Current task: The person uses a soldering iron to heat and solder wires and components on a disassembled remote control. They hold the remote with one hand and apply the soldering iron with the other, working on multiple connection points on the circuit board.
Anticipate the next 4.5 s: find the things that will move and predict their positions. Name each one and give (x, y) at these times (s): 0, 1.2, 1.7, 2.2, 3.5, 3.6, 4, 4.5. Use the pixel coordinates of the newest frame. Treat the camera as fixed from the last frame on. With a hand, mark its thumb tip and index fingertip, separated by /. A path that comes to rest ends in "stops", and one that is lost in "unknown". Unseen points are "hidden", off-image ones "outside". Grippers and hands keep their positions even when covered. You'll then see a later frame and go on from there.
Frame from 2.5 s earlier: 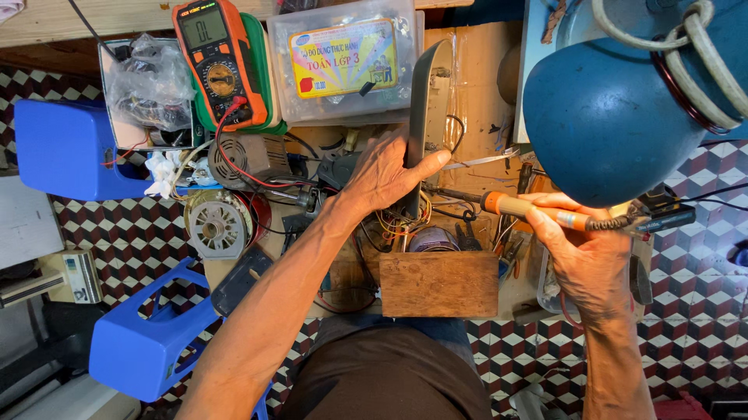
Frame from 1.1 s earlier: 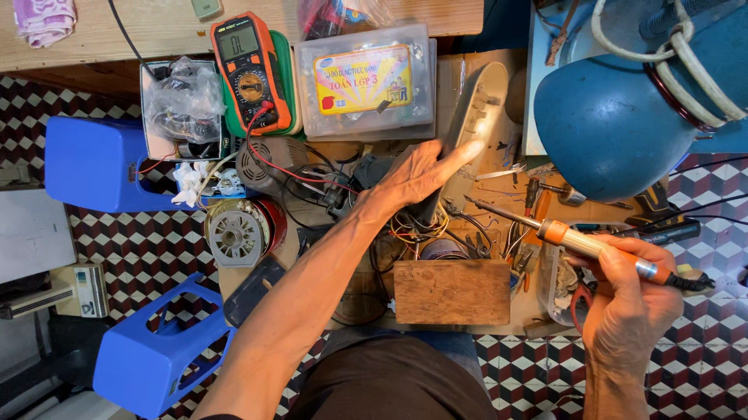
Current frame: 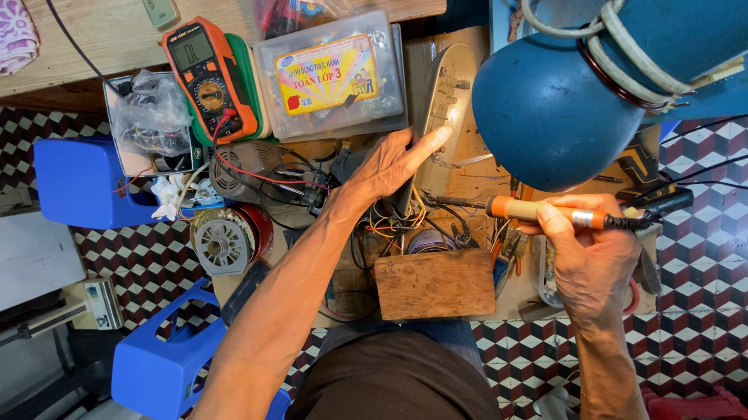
orange soldering iron: (528, 211) (537, 218) (538, 214) (526, 235) (536, 200) (538, 201) (532, 201) (529, 201)
left hand: (444, 134)/(438, 148) (451, 132)/(425, 161) (450, 132)/(434, 158) stops
right hand: (547, 210)/(553, 204) (559, 218)/(562, 215) (561, 215)/(565, 210) (538, 250)/(546, 230) (562, 190)/(560, 187) (565, 192)/(562, 189) (557, 191)/(560, 186) (554, 189)/(558, 187)

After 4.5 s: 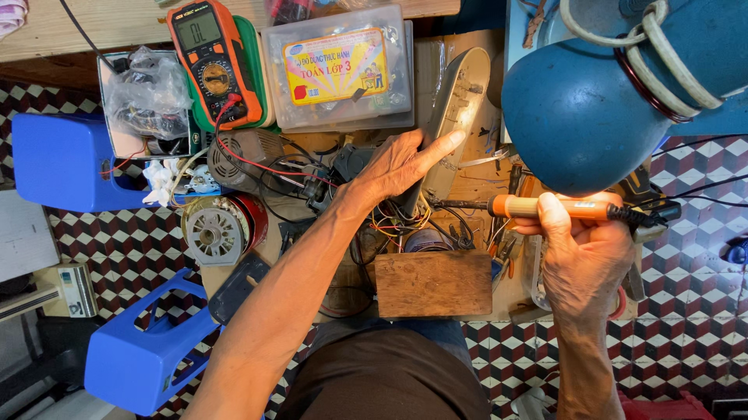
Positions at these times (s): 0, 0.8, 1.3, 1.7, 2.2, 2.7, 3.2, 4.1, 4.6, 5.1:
orange soldering iron: (527, 208) (522, 210) (548, 206) (546, 190) (537, 186) (540, 186) (539, 186) (535, 186) (536, 190) (534, 185)
long grey plastic device casing: (456, 123) (453, 123) (449, 115) (445, 114) stops
left hand: (455, 138)/(433, 163) (454, 139)/(432, 161) (454, 123)/(440, 145) (450, 119)/(440, 133) (444, 117)/(438, 135) (443, 118)/(432, 137) (444, 116)/(436, 137) stops
right hand: (552, 198)/(555, 196) (544, 197)/(543, 198) (577, 193)/(569, 194) (576, 175)/(567, 177) (559, 171)/(549, 173) (564, 171)/(556, 174) (565, 172)/(553, 174) (558, 175)/(547, 175) (560, 180)/(550, 182) (556, 174)/(543, 174)

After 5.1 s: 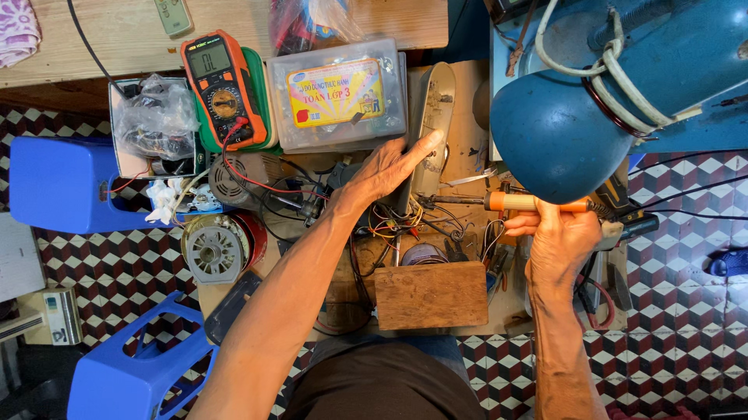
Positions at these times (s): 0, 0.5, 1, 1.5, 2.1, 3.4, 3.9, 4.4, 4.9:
orange soldering iron: (521, 202) (525, 202) (522, 203) (525, 206) (529, 205) (521, 214) (522, 219) (521, 221) (529, 217)
right hand: (541, 192)/(530, 192) (550, 190)/(541, 194) (544, 192)/(534, 196) (548, 194)/(542, 198) (552, 198)/(543, 195) (542, 209)/(547, 203) (547, 215)/(551, 215) (544, 217)/(550, 215) (554, 215)/(558, 213)

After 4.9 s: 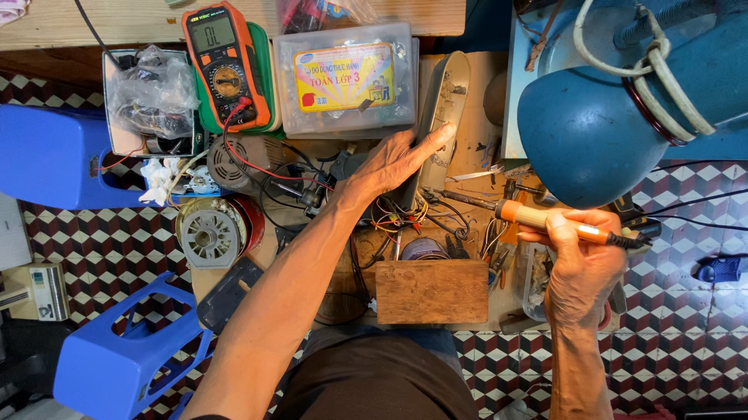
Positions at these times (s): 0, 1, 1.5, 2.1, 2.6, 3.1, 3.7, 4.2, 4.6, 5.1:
orange soldering iron: (534, 217) (542, 222) (531, 215) (530, 217) (527, 218) (528, 219) (521, 224) (506, 237) (499, 238) (500, 236)
long grey plastic device casing: (441, 125) (441, 125) (438, 125) (439, 126) (440, 126) (441, 127) (436, 128) (424, 135) stops
left hand: (446, 134)/(443, 147) (448, 133)/(438, 153) (445, 131)/(440, 139) (445, 133)/(441, 142) (447, 133)/(437, 153) (446, 134)/(436, 156) (441, 134)/(435, 144) (427, 141)/(422, 142) (425, 143)/(420, 143) (430, 142)/(428, 136)
right hand: (559, 216)/(564, 215) (562, 230)/(573, 216) (549, 223)/(557, 207) (550, 225)/(559, 215) (546, 225)/(555, 216) (546, 226)/(558, 216) (537, 231)/(547, 221) (519, 250)/(532, 239) (512, 253)/(521, 241) (512, 250)/(520, 236)

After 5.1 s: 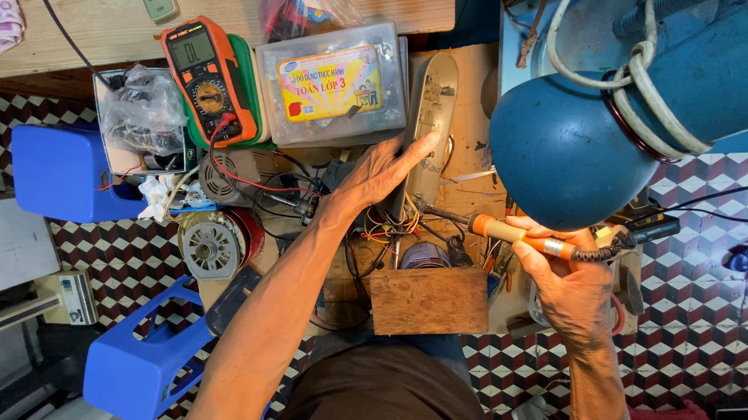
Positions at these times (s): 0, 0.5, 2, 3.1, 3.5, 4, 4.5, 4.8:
orange soldering iron: (508, 232) (511, 231) (517, 223) (521, 215) (524, 213) (522, 227) (511, 235) (509, 238)
right hand: (522, 246)/(530, 232) (526, 244)/(532, 227) (532, 234)/(532, 215) (538, 217)/(536, 206) (548, 210)/(545, 201) (540, 243)/(541, 221) (525, 254)/(531, 240) (525, 258)/(529, 246)

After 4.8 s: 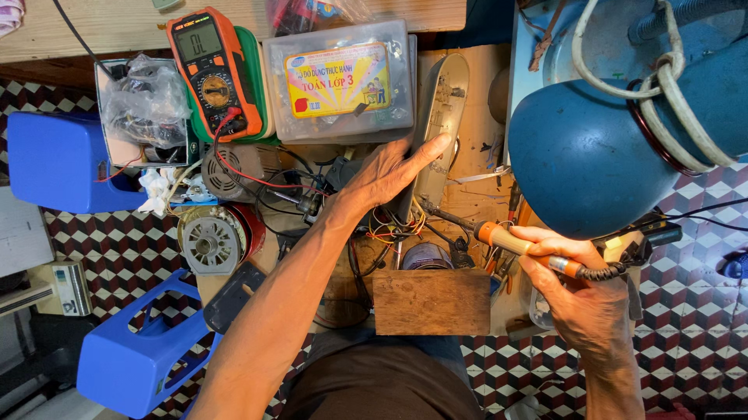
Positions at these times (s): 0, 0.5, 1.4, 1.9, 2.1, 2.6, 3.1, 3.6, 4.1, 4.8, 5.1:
orange soldering iron: (512, 241) (515, 237) (523, 226) (541, 227) (525, 226) (526, 224) (524, 224) (526, 228) (523, 225) (530, 225) (523, 225)
right hand: (528, 262)/(532, 250) (530, 258)/(536, 244) (540, 239)/(538, 216) (561, 243)/(567, 225) (545, 242)/(542, 220) (541, 237)/(539, 213) (541, 236)/(541, 216) (545, 241)/(544, 220) (541, 238)/(540, 220) (548, 237)/(548, 217) (540, 237)/(541, 217)

